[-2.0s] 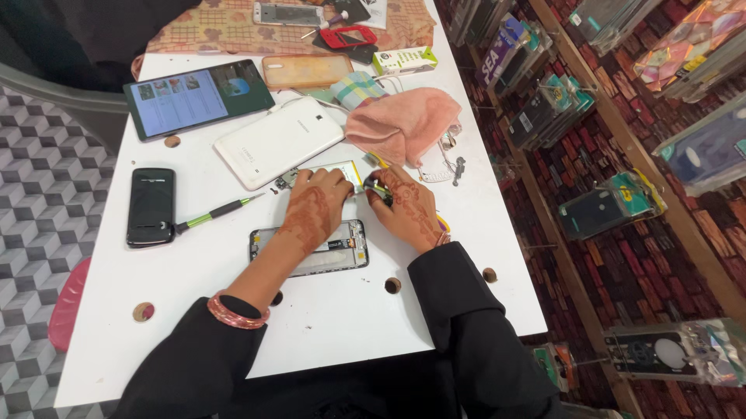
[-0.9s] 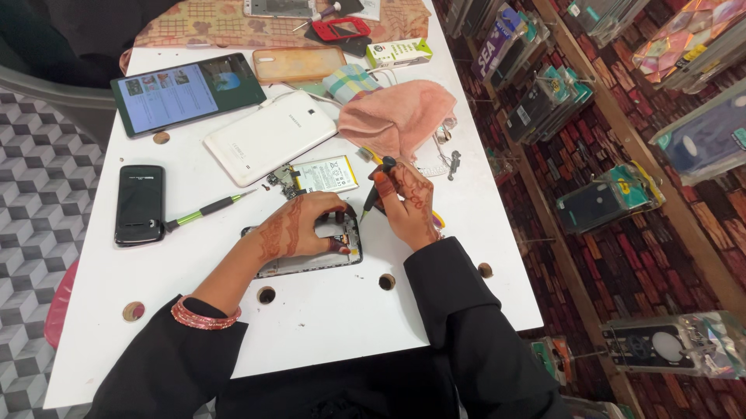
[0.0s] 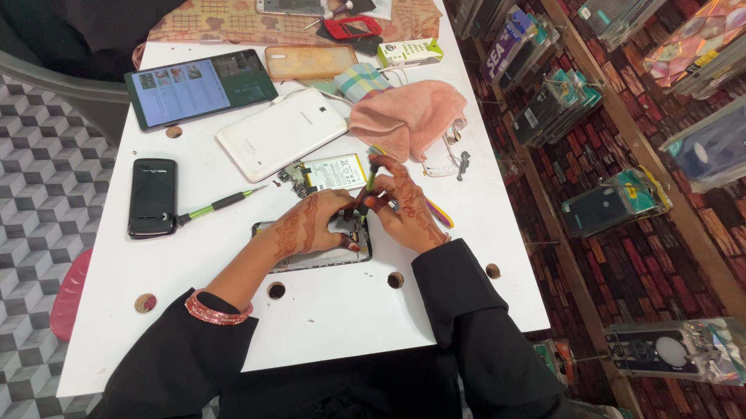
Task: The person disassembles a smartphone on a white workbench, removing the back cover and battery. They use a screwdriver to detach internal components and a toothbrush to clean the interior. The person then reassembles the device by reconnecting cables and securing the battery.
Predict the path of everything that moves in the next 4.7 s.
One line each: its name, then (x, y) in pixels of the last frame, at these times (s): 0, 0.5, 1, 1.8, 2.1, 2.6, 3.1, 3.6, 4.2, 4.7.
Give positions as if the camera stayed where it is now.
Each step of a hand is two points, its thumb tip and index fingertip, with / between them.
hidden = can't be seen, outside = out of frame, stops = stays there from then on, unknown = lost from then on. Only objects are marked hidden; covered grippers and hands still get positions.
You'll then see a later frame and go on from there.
green and black precision screwdriver: (372, 180) (367, 187) (368, 195) (375, 185) (387, 183) (391, 191) stops
yellow and purple toothbrush: (414, 190) (414, 190) (414, 190) (414, 190) (414, 190) (413, 179) (426, 160) (426, 176) (423, 178) (428, 161)
left hand: (356, 251)/(354, 210) (354, 246)/(352, 209) (350, 242)/(350, 216) (355, 251)/(351, 223) (356, 244)/(357, 213) (330, 195)/(315, 195) (321, 211)/(332, 210) (305, 172)/(310, 155) (328, 203)/(302, 154) (334, 255)/(317, 222)
right hand: (370, 202)/(376, 157) (368, 205)/(366, 197) (353, 215)/(366, 178) (393, 195)/(367, 177) (399, 185)/(386, 171) (411, 183)/(415, 171) (426, 175)/(425, 158) (424, 179)/(426, 163) (426, 182)/(431, 160) (412, 163)/(415, 149)

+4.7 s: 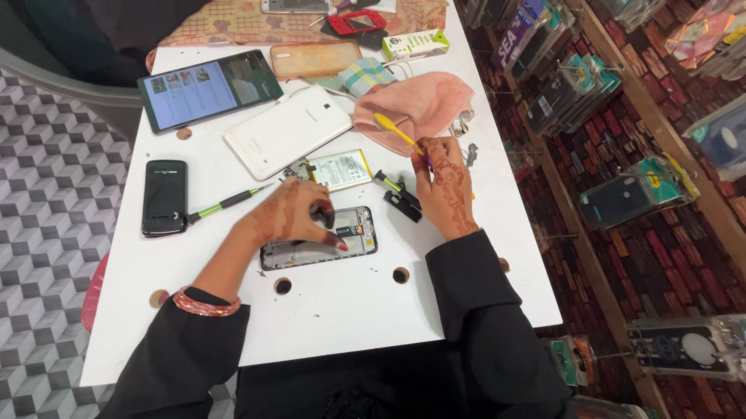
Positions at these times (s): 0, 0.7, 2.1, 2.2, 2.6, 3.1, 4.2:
green and black precision screwdriver: (393, 185) (393, 185) (393, 185) (393, 185) (393, 185) (393, 185) (419, 168)
yellow and purple toothbrush: (422, 152) (410, 193) (412, 220) (414, 220) (420, 193) (428, 168) (418, 183)
left hand: (338, 250)/(322, 218) (348, 233)/(330, 222) (350, 235)/(328, 220) (348, 235)/(329, 220) (350, 235)/(330, 221) (336, 196)/(324, 162) (335, 200)/(311, 150)
right hand: (415, 157)/(417, 142) (398, 199)/(400, 190) (409, 227)/(409, 219) (414, 228)/(414, 221) (409, 200)/(410, 192) (425, 176)/(430, 160) (410, 172)/(417, 154)

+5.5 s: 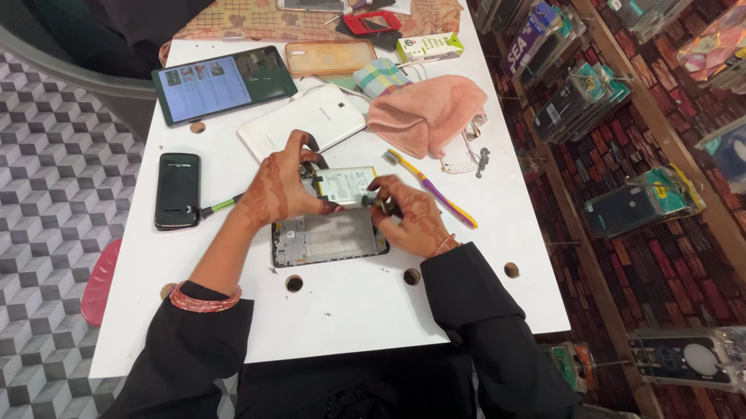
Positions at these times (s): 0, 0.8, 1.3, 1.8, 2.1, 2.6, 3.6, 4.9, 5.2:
green and black precision screwdriver: (378, 201) (402, 184) (394, 193) (391, 194) (392, 194) (392, 207) (414, 185) (399, 200) (397, 201)
white phone battery with yellow edges: (347, 186) (338, 224) (347, 228) stops
left hand: (334, 210)/(310, 143) (315, 247)/(309, 174) (323, 257)/(323, 184) (330, 264)/(331, 195) (333, 244)/(328, 196) (342, 249)/(345, 182) (347, 194)/(334, 183) (363, 237)/(361, 206) (363, 237)/(364, 208)
right hand: (375, 212)/(377, 201) (398, 188)/(408, 158) (389, 197)/(396, 166) (386, 201)/(392, 170) (387, 200)/(392, 169) (385, 223)/(378, 171) (399, 193)/(404, 173) (389, 210)/(388, 192) (392, 212)/(386, 195)

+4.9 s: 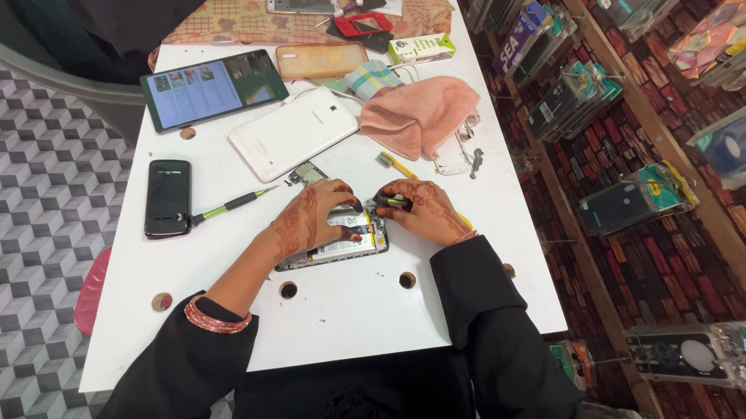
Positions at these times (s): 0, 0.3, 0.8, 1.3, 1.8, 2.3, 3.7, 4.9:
green and black precision screwdriver: (393, 203) (391, 204) (392, 205) (432, 176) (424, 191) (427, 192) (416, 193) (392, 202)
black plastic speaker cover: hidden hidden hidden (421, 203) (416, 194) (416, 196) (405, 201) (379, 221)
left hand: (358, 240)/(355, 209) (358, 240)/(358, 211) (357, 238)/(363, 218) (363, 234)/(378, 217) (365, 232)/(378, 211) (354, 214)/(364, 194) (288, 180)/(291, 175) (295, 184)/(294, 177)
right hand: (383, 213)/(382, 195) (386, 214)/(380, 198) (386, 215)/(378, 203) (420, 180)/(424, 174) (409, 201)/(413, 185) (406, 205)/(418, 186) (390, 224)/(410, 186) (383, 251)/(376, 193)

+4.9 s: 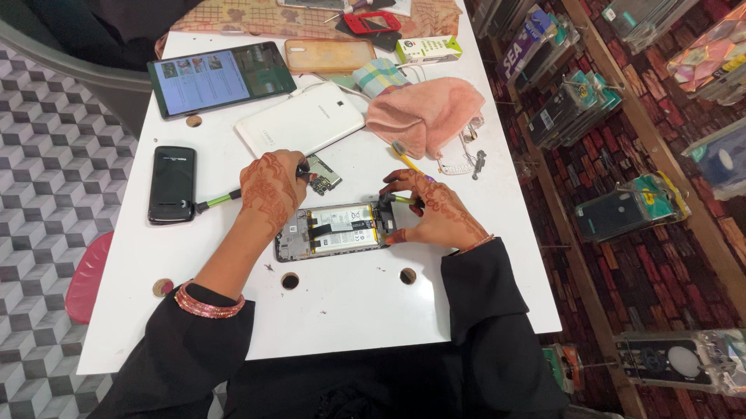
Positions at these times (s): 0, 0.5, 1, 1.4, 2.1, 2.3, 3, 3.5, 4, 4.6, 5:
black plastic speaker cover: (386, 218) (380, 222) (380, 222) (380, 222) (418, 204) (403, 192) (381, 227) stops
left hand: (302, 178)/(301, 170) (297, 182)/(300, 175) (304, 185)/(303, 176) (303, 187)/(301, 178) (310, 186)/(305, 177) (312, 186)/(306, 179) (355, 214)/(339, 190) (353, 266)/(361, 201) (353, 264)/(361, 202) (354, 261)/(362, 198) (354, 266)/(367, 213)
right hand: (389, 247)/(384, 190) (382, 256)/(373, 198) (382, 256)/(373, 198) (383, 257)/(377, 201) (404, 212)/(402, 192) (404, 206)/(398, 163) (382, 214)/(384, 193) (382, 212)/(379, 193) (376, 214)/(374, 196) (380, 222)/(381, 201) (377, 221)/(379, 189)

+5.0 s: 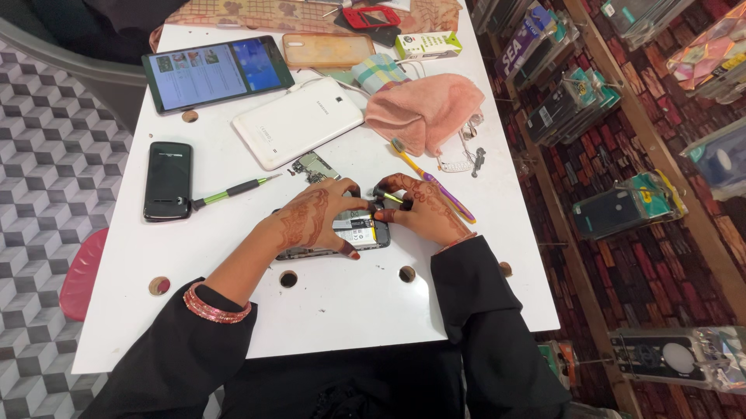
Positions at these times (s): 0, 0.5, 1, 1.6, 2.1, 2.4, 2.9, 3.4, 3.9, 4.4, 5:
green and black precision screwdriver: (392, 198) (398, 191) (393, 184) (384, 193) (385, 192) (383, 191) (389, 186) stops
left hand: (355, 264)/(368, 211) (351, 272)/(363, 229) (350, 271)/(365, 230) (350, 271)/(364, 229) (350, 271)/(366, 229) (350, 271)/(367, 229) (350, 271)/(366, 228) (350, 271)/(366, 225) (345, 193)/(345, 180) (247, 124)/(221, 101) (232, 114)/(197, 98)
right hand: (378, 219)/(380, 187) (382, 220)/(382, 201) (386, 196)/(383, 186) (376, 202)/(374, 189) (379, 201)/(377, 190) (375, 200)/(374, 192) (386, 193)/(392, 186) (389, 186)/(388, 175) (395, 181)/(392, 173) (393, 186)/(387, 177) (390, 185)/(386, 175)

